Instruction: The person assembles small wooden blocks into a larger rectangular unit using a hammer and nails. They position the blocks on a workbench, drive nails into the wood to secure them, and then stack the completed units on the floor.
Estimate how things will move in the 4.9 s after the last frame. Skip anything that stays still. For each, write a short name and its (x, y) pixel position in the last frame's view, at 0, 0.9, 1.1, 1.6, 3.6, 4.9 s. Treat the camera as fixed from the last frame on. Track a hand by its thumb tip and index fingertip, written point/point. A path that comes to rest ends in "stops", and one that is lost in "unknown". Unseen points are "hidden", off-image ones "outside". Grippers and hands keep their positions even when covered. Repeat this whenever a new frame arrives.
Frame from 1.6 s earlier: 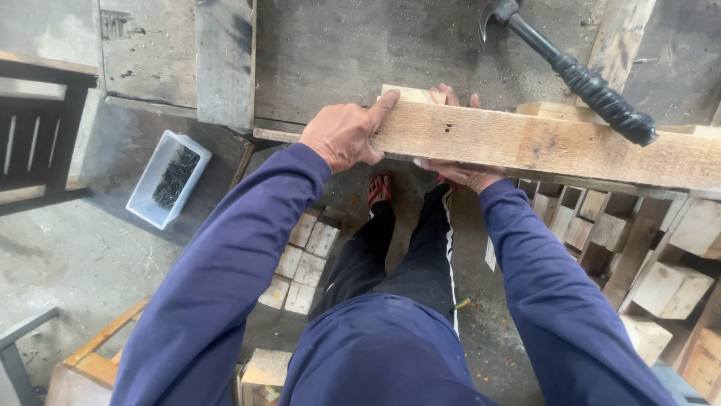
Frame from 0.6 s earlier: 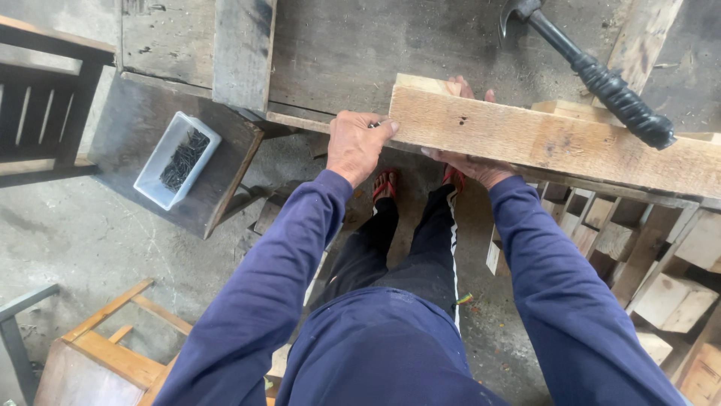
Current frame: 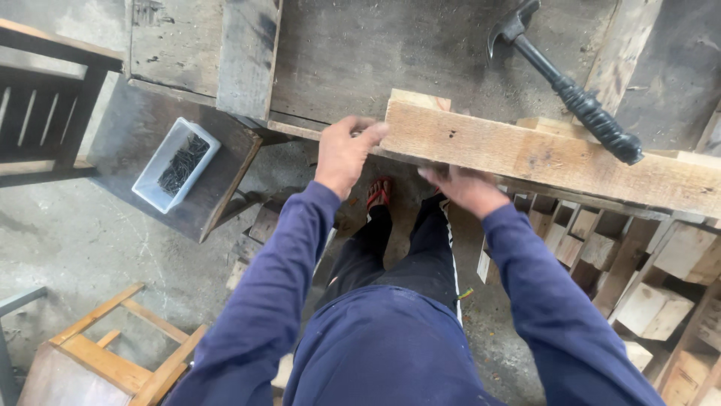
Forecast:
claw hammer with black handle: (560, 81) (565, 51) (599, 87) (506, 211) (489, 184) (481, 186)
handful of nails: (380, 148) (400, 170) (398, 171) (403, 144) hidden hidden
left hand: (380, 125)/(375, 127) (393, 146)/(398, 139) (396, 149)/(402, 138) (410, 110)/(409, 113) (374, 74)/(369, 80) (385, 116)/(382, 117)
right hand: (420, 175)/(441, 128) (568, 74)/(574, 63) (593, 125)/(592, 111) (489, 255)/(491, 255) (519, 213)/(510, 225) (480, 228)/(477, 239)

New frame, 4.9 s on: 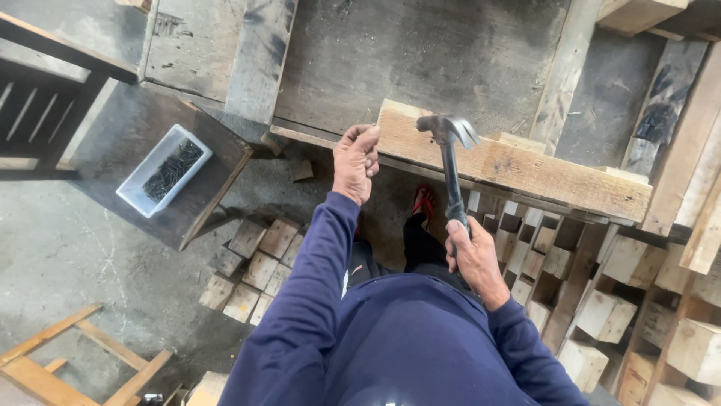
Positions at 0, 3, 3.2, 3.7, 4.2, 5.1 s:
claw hammer with black handle: (453, 189) (441, 199) (443, 207) (549, 121) (562, 133) (562, 133)
wooden plank with attached blocks: (509, 165) (509, 165) (509, 165) (509, 165) (506, 165) (481, 71)
left hand: (374, 127)/(371, 128) (354, 101)/(356, 109) (353, 105)/(355, 111) (368, 156)/(383, 167) (434, 160)/(436, 177) (417, 62)/(410, 59)
right hand: (453, 223)/(450, 234) (440, 228)/(446, 234) (440, 233)/(447, 243) (570, 155)/(589, 141) (533, 184)/(550, 157) (501, 159)/(499, 152)

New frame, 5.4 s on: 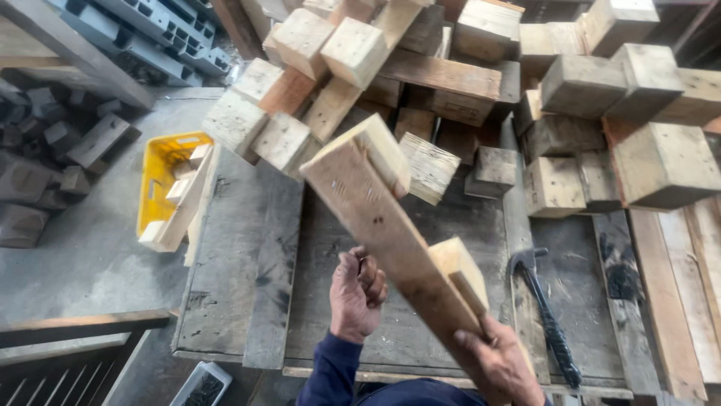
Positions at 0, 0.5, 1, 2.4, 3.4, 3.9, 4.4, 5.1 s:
wooden plank with attached blocks: (426, 276) outside outside hidden hidden hidden hidden hidden
handful of nails: (360, 266) hidden hidden hidden outside hidden hidden hidden
left hand: (352, 255)/(375, 259) (374, 236)/(366, 244) (374, 237)/(367, 243) (408, 300)/(412, 309) outside outside outside outside
right hand: (462, 335)/(461, 316) (437, 52)/(451, 37) (353, 40)/(376, 22) (418, 342)/(405, 323) (291, 372)/(277, 354) (300, 354)/(288, 341) unknown

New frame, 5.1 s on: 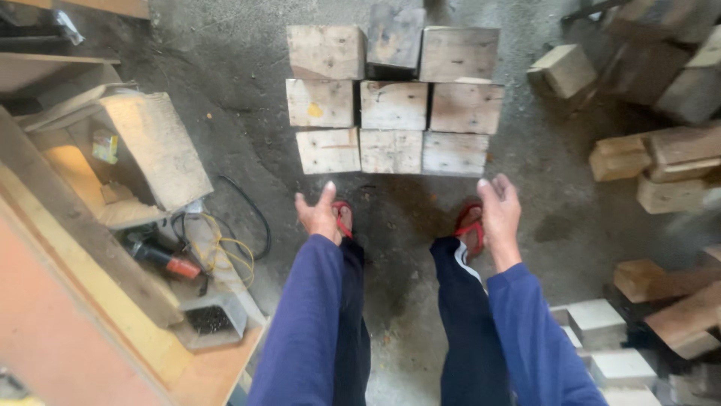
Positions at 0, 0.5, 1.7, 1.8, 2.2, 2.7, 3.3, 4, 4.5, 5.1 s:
row of three weathered wooden blocks: (391, 152) (390, 165) outside outside outside outside outside hidden hidden hidden
left hand: (331, 169)/(295, 176) (320, 139)/(317, 133) unknown
right hand: (481, 158)/(497, 148) (457, 135)/(462, 130) outside unknown

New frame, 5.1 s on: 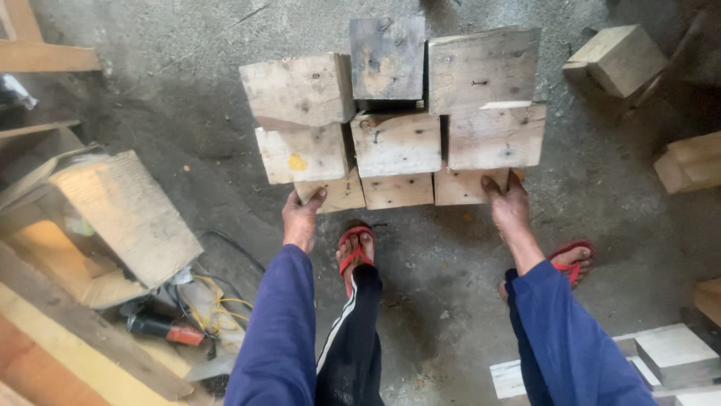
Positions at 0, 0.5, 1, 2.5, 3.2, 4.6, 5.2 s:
row of three pale wooden blocks: (398, 189) (410, 220) outside hidden hidden hidden hidden
yellowish wooden block: hidden hidden hidden hidden (576, 242) (413, 204) (472, 299)
pale wooden block: hidden hidden hidden hidden (672, 227) (475, 201) (570, 310)
pale wooden block: hidden hidden hidden hidden (490, 260) (356, 206) (403, 310)
left hand: (335, 171)/(316, 159) (337, 223)/(325, 204) (444, 311)/(401, 217) unknown
right hand: (473, 154)/(489, 140) (499, 209)/(507, 191) outside unknown

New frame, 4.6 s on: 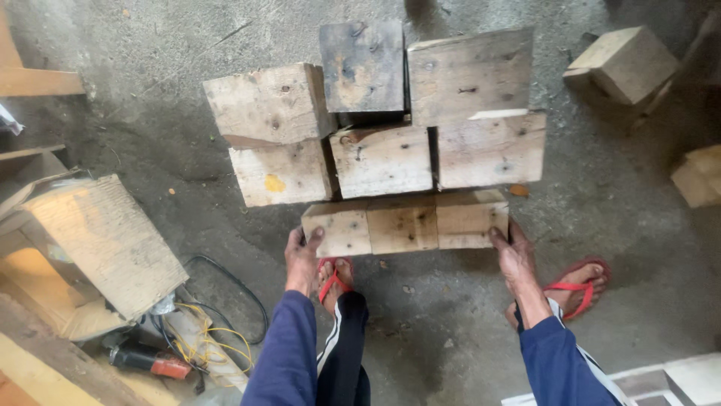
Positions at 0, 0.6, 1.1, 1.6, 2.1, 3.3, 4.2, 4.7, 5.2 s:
yellowish wooden block: (402, 226) (487, 352) outside outside hidden hidden hidden hidden hidden
pale wooden block: (471, 221) (593, 353) outside outside hidden hidden hidden hidden hidden
pale wooden block: (337, 230) (386, 360) outside hidden hidden hidden hidden hidden hidden
left hand: (324, 214)/(315, 209) (327, 306)/(316, 283) (379, 375)/(365, 345) outside/(408, 388) unknown
right hand: (485, 215)/(494, 195) (589, 351)/(596, 321) outside outside unknown

